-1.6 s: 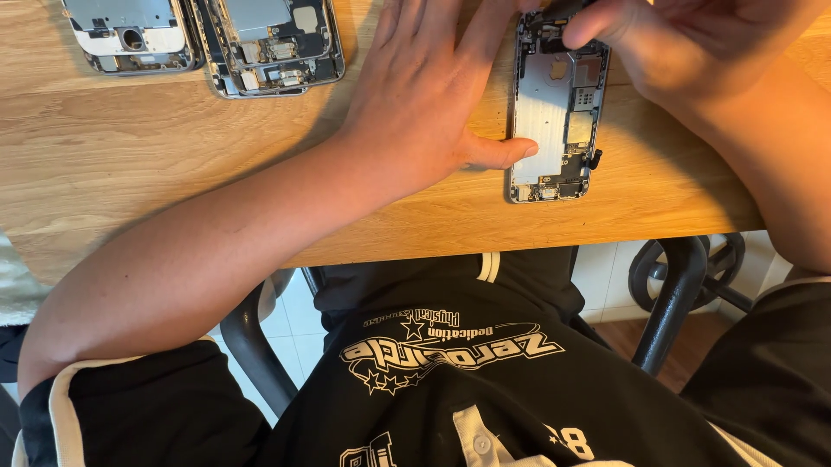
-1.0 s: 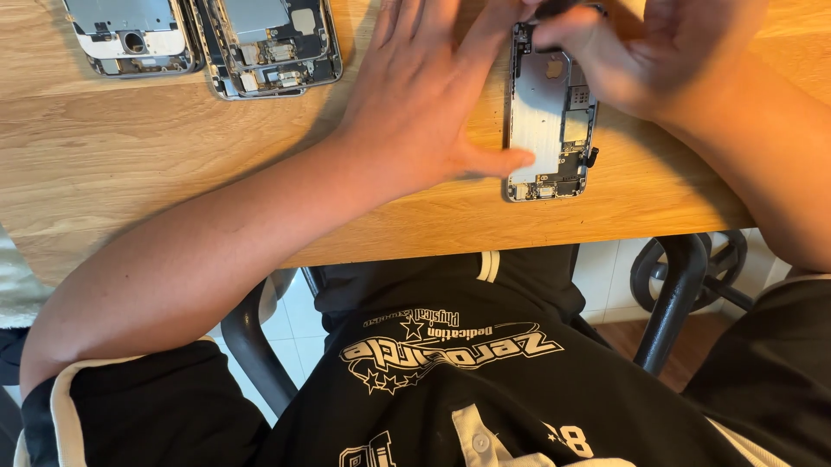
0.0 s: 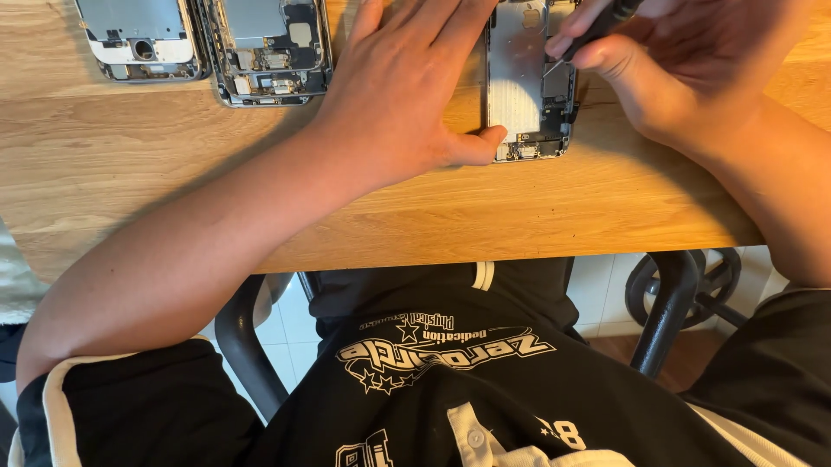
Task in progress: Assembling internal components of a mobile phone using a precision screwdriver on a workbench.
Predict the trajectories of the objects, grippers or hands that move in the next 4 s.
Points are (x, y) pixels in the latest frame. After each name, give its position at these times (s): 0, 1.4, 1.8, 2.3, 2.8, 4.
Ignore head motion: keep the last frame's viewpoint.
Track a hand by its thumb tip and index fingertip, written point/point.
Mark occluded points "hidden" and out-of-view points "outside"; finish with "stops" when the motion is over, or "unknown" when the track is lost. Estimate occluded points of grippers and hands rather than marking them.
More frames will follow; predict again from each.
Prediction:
black precision screwdriver: (605, 23) (678, 33) (665, 37) (665, 37) (664, 39) (592, 112)
left hand: (505, 139)/outside (533, 98)/(535, 88) (532, 99)/(533, 90) (533, 101)/(534, 89) (532, 124)/(541, 64) (510, 184)/(543, 30)
right hand: (581, 57)/(582, 44) (613, 57)/(679, 20) (595, 60)/(588, 60) (594, 62)/(599, 73) (599, 63)/(600, 77) (550, 158)/(619, 96)

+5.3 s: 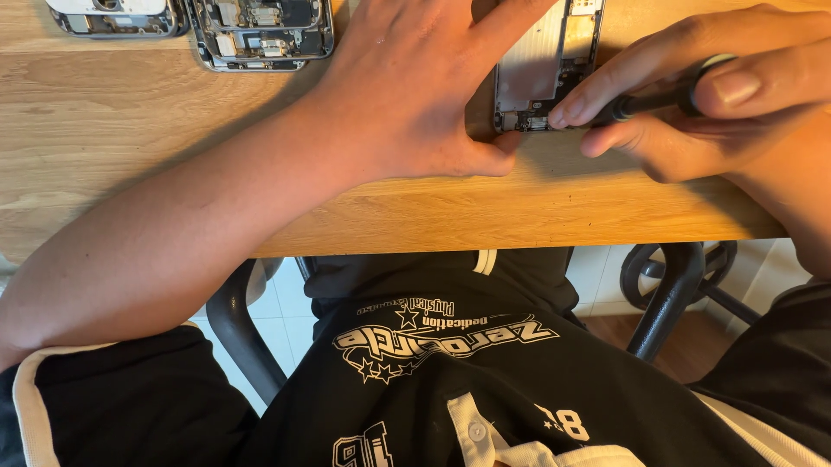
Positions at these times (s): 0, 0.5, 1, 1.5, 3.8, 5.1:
opened phone chassis with Apple logo: (545, 42) (545, 41) (546, 43) (548, 41) (565, 50) (565, 56)
black precision screwdriver: (643, 102) (632, 103) (624, 142) (654, 125) hidden (749, 7)
left hand: (516, 174)/outside (511, 174)/outside (517, 175)/outside (519, 175)/outside (558, 140)/outside (564, 91)/(572, 69)
right hand: (636, 133)/(591, 100) (587, 144)/(578, 105) (632, 185)/(649, 161) (693, 129)/(589, 139) unknown

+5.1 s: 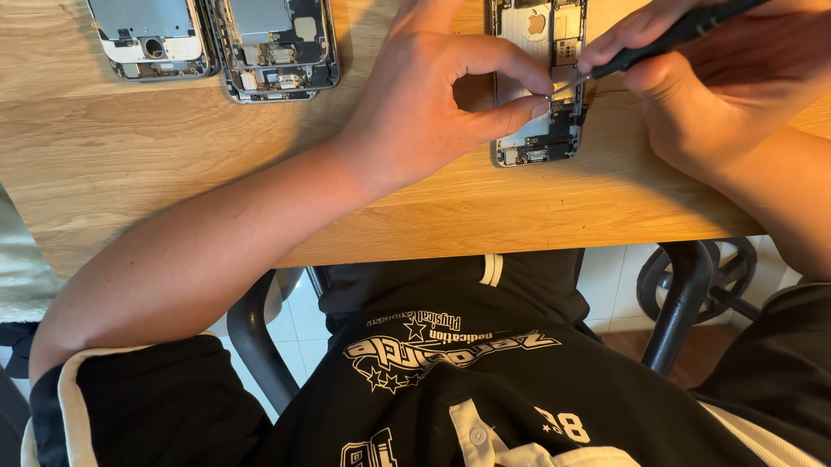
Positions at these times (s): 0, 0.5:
right hand: (638, 60)/(640, 43) (610, 51)/(609, 64)

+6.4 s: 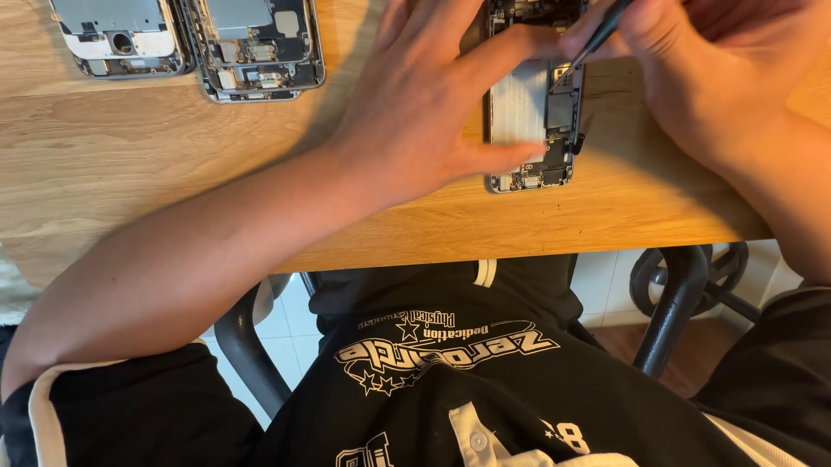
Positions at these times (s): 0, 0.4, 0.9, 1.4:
black precision screwdriver: (610, 22) (636, 15) (647, 17) (646, 19)
left hand: (546, 153)/(553, 38) (549, 113)/(537, 105) (546, 106)/(539, 99) (545, 109)/(541, 97)
right hand: (631, 13)/(609, 30) (639, 17)/(616, 19) (636, 31)/(616, 21) (630, 36)/(606, 32)

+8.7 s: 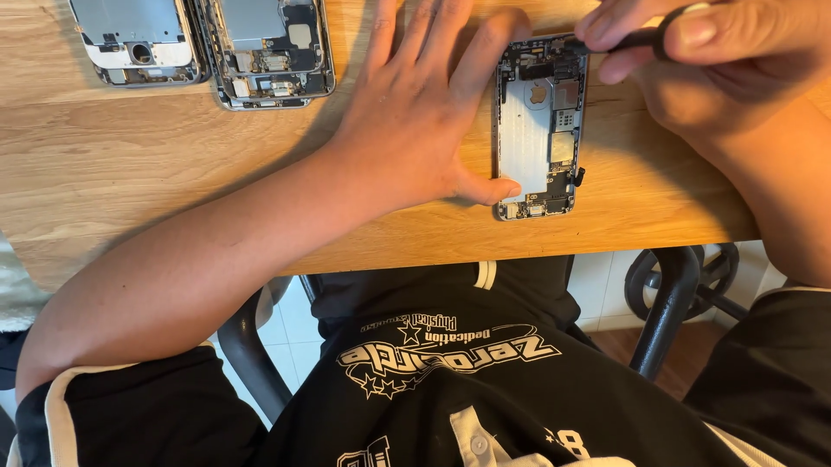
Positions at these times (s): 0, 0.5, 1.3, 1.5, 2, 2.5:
black precision screwdriver: (639, 39) (643, 28) (589, 57) (600, 55) (667, 26) (672, 30)
left hand: (517, 203)/(498, 35) (519, 199)/(508, 32) (517, 195)/(521, 36) (525, 189)/(526, 48) (541, 123)/(539, 109) (545, 114)/(542, 100)
right hand: (599, 48)/(683, 39) (636, 7)/(682, 20) (568, 93)/(651, 9) (575, 74)/(602, 61) (642, 45)/(631, 39) (640, 56)/(631, 45)

